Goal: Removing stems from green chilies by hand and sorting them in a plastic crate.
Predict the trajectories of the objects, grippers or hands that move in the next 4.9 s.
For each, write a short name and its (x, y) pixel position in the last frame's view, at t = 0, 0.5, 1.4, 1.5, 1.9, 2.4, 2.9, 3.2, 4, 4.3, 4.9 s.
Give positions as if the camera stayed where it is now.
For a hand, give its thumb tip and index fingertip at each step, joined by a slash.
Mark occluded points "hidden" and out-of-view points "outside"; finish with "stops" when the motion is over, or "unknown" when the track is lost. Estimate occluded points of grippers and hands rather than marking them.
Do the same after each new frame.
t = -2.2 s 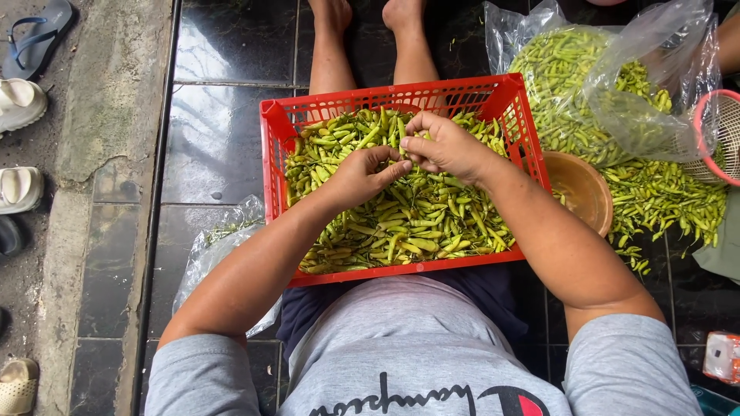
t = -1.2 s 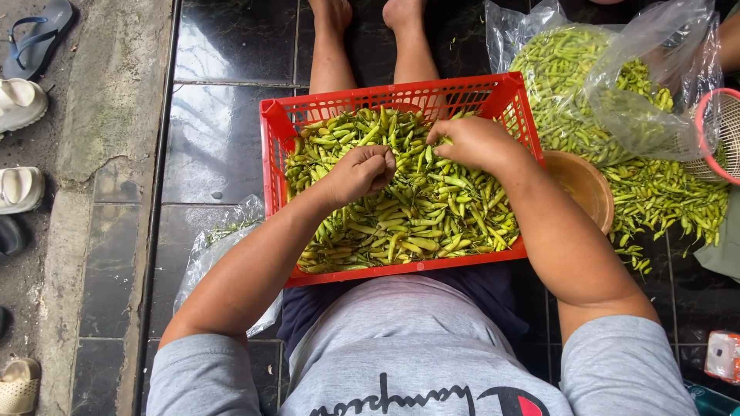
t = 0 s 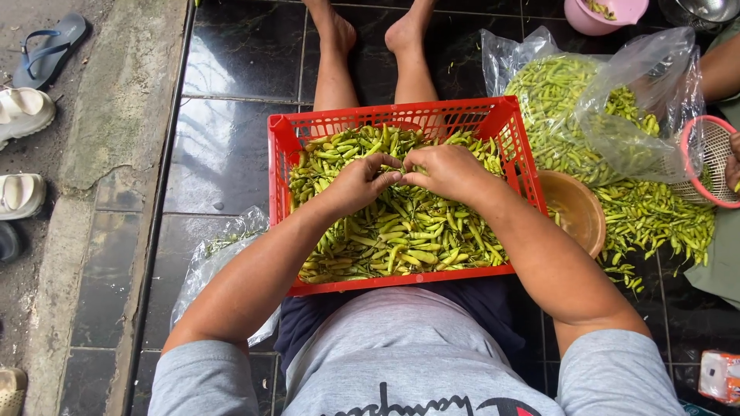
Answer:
handful of green chilies: (407, 171) (398, 171) (401, 168) (412, 161) (407, 167) (409, 164) (416, 171) (421, 179) (422, 157) (593, 161) hidden
left hand: (396, 178)/(400, 170) (390, 167)/(387, 173) (371, 159)/(379, 157) (380, 162)/(383, 164) (394, 166)/(390, 174) (400, 172)/(401, 186) (398, 176)/(402, 184) (403, 183)/(395, 195) (376, 152)/(383, 163) (372, 142)/(367, 163) (366, 153)/(364, 165)
right hand: (408, 178)/(411, 171) (398, 174)/(410, 165) (398, 176)/(403, 172) (406, 170)/(407, 168) (400, 182)/(403, 177) (403, 154)/(403, 156) (407, 147)/(410, 160) (403, 155)/(406, 171) (410, 158)/(414, 155) (566, 160)/(579, 162) (570, 154)/(575, 142)

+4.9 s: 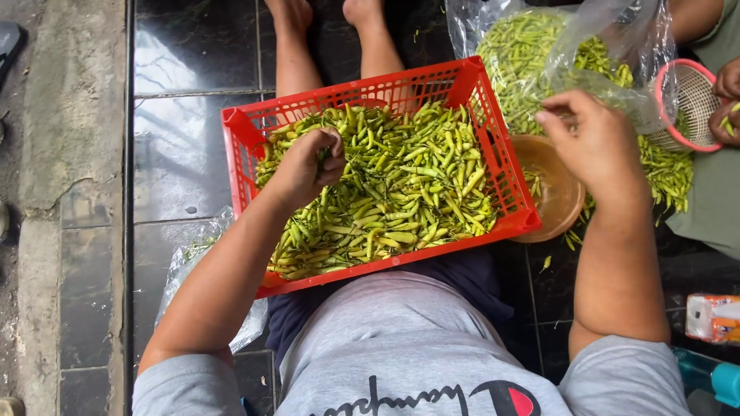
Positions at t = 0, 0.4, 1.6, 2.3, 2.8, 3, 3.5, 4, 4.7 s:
handful of green chilies: hidden hidden (380, 132) (387, 144) (379, 141) (379, 139) (383, 139) (369, 151) (373, 148)
left hand: (330, 139)/(329, 152) (341, 145)/(336, 166) (354, 151)/(359, 169) (345, 144)/(355, 150) (368, 164)/(371, 170) (366, 159)/(372, 162) (365, 158)/(369, 163) (353, 147)/(354, 156) (331, 139)/(337, 144)
right hand: (544, 120)/(549, 106) (416, 172)/(404, 164) (386, 124)/(374, 115) (388, 156)/(381, 149) (381, 142)/(379, 132) (382, 131)/(379, 132) (383, 130)/(371, 129) (363, 155)/(362, 148) (362, 196)/(356, 195)

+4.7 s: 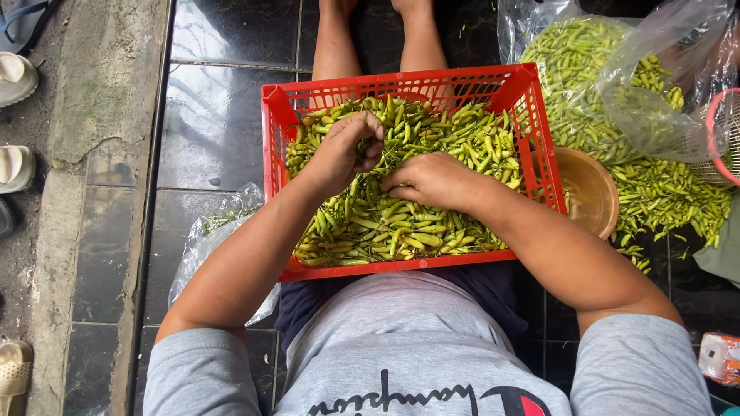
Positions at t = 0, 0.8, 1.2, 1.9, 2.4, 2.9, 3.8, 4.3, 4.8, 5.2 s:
handful of green chilies: (413, 142) (418, 139) (420, 136) (420, 133) (414, 167) (407, 180) (428, 146) (428, 139) (417, 146) (421, 139)
bunch of chili stems: (363, 147) hidden hidden hidden (346, 140) hidden hidden hidden (378, 145) (370, 146)
left hand: (372, 128)/(378, 134) (405, 145)/(400, 137) (399, 142)/(400, 142) (401, 141)/(406, 144) (354, 119)/(358, 118) (366, 135)/(373, 132) (402, 140)/(400, 145) (398, 137)/(398, 143) (401, 150)/(401, 145) (401, 147)/(402, 144)
right hand: (394, 189)/(388, 187) (421, 145)/(411, 142) (413, 144)/(413, 130) (422, 133)/(416, 134) (410, 188)/(399, 178) (399, 183)/(402, 180) (413, 150)/(412, 145) (418, 136)/(415, 141) (414, 147)/(417, 151) (418, 139)/(420, 152)

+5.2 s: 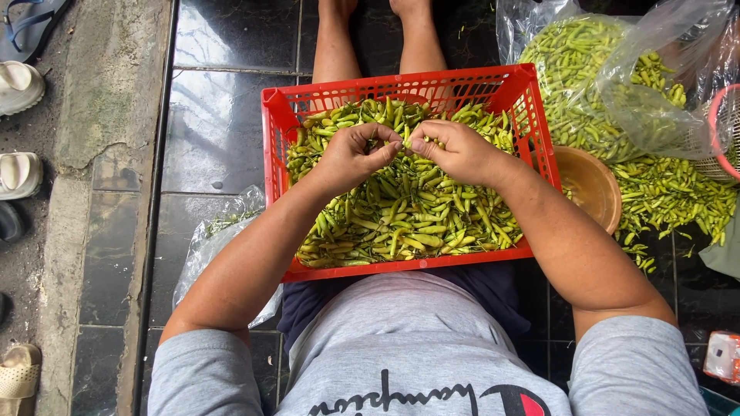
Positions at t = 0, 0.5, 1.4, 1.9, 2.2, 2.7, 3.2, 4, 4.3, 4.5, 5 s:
handful of green chilies: (416, 141) (424, 157) (426, 137) (423, 143) (429, 148) (424, 150) (419, 152) (422, 153) (422, 157) (423, 159) (417, 156)
left hand: (397, 149)/(398, 146) (371, 138)/(378, 138) (400, 148)/(398, 150) (394, 144)/(392, 149) (388, 133)/(387, 139) (367, 132)/(372, 130) (400, 153)/(394, 153) (402, 146)/(398, 148) (407, 156)/(402, 151) (404, 156)/(401, 151) (398, 133)/(395, 144)
right hand: (414, 141)/(416, 154) (415, 163)/(418, 165) (411, 145)/(410, 145) (410, 158)/(408, 149) (414, 162)/(404, 153) (385, 205)/(385, 200) (407, 163)/(404, 161) (404, 163)/(408, 156) (407, 165)/(411, 162) (408, 163)/(412, 161) (410, 150)/(405, 166)

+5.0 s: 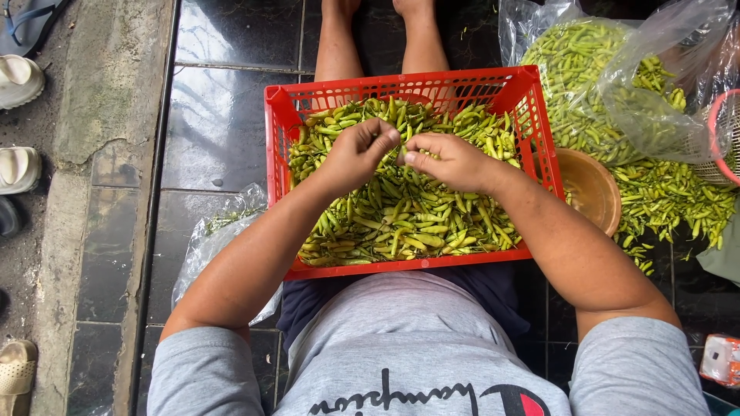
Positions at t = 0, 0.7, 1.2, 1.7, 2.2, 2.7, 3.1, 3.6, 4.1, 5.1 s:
handful of green chilies: (419, 155) (426, 148) (431, 142) (422, 153) (420, 154) (410, 155) (403, 156) (428, 133) (421, 137) (432, 134)
left hand: (400, 132)/(397, 143) (374, 110)/(370, 131) (365, 125)/(372, 127) (400, 146)/(389, 168) (395, 138)/(394, 159) (372, 137)/(378, 139) (366, 134)/(379, 136) (395, 144)/(393, 142) (402, 143)/(401, 138) (401, 151)/(403, 142)
right hand: (412, 149)/(406, 165) (379, 191)/(382, 179) (427, 149)/(422, 144) (417, 158)/(418, 148) (407, 160)/(402, 150) (399, 155)/(394, 157) (406, 156)/(404, 152) (408, 141)/(407, 139) (404, 151)/(405, 147) (419, 124)/(419, 127)

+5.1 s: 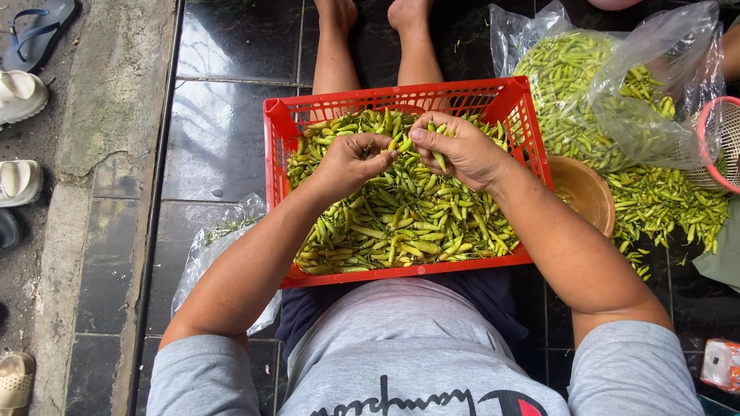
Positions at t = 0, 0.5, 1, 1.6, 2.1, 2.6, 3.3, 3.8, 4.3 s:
handful of green chilies: (428, 141) (426, 143) (425, 142) (421, 141) (422, 143) (427, 152) (426, 131) (425, 152) (476, 104)
left hand: (397, 158)/(399, 149) (395, 154)/(395, 149) (400, 152)/(400, 152) (395, 152)/(396, 151) (391, 148)/(394, 148) (397, 159)/(394, 166) (387, 143)/(388, 161) (388, 150)/(390, 166) (357, 119)/(354, 136)
right hand: (415, 131)/(415, 134) (416, 129)/(410, 130) (411, 127)/(414, 134) (412, 130)/(411, 133) (419, 122)/(415, 130) (416, 123)/(409, 135) (415, 125)/(417, 126) (408, 137)/(405, 147) (463, 101)/(458, 105)

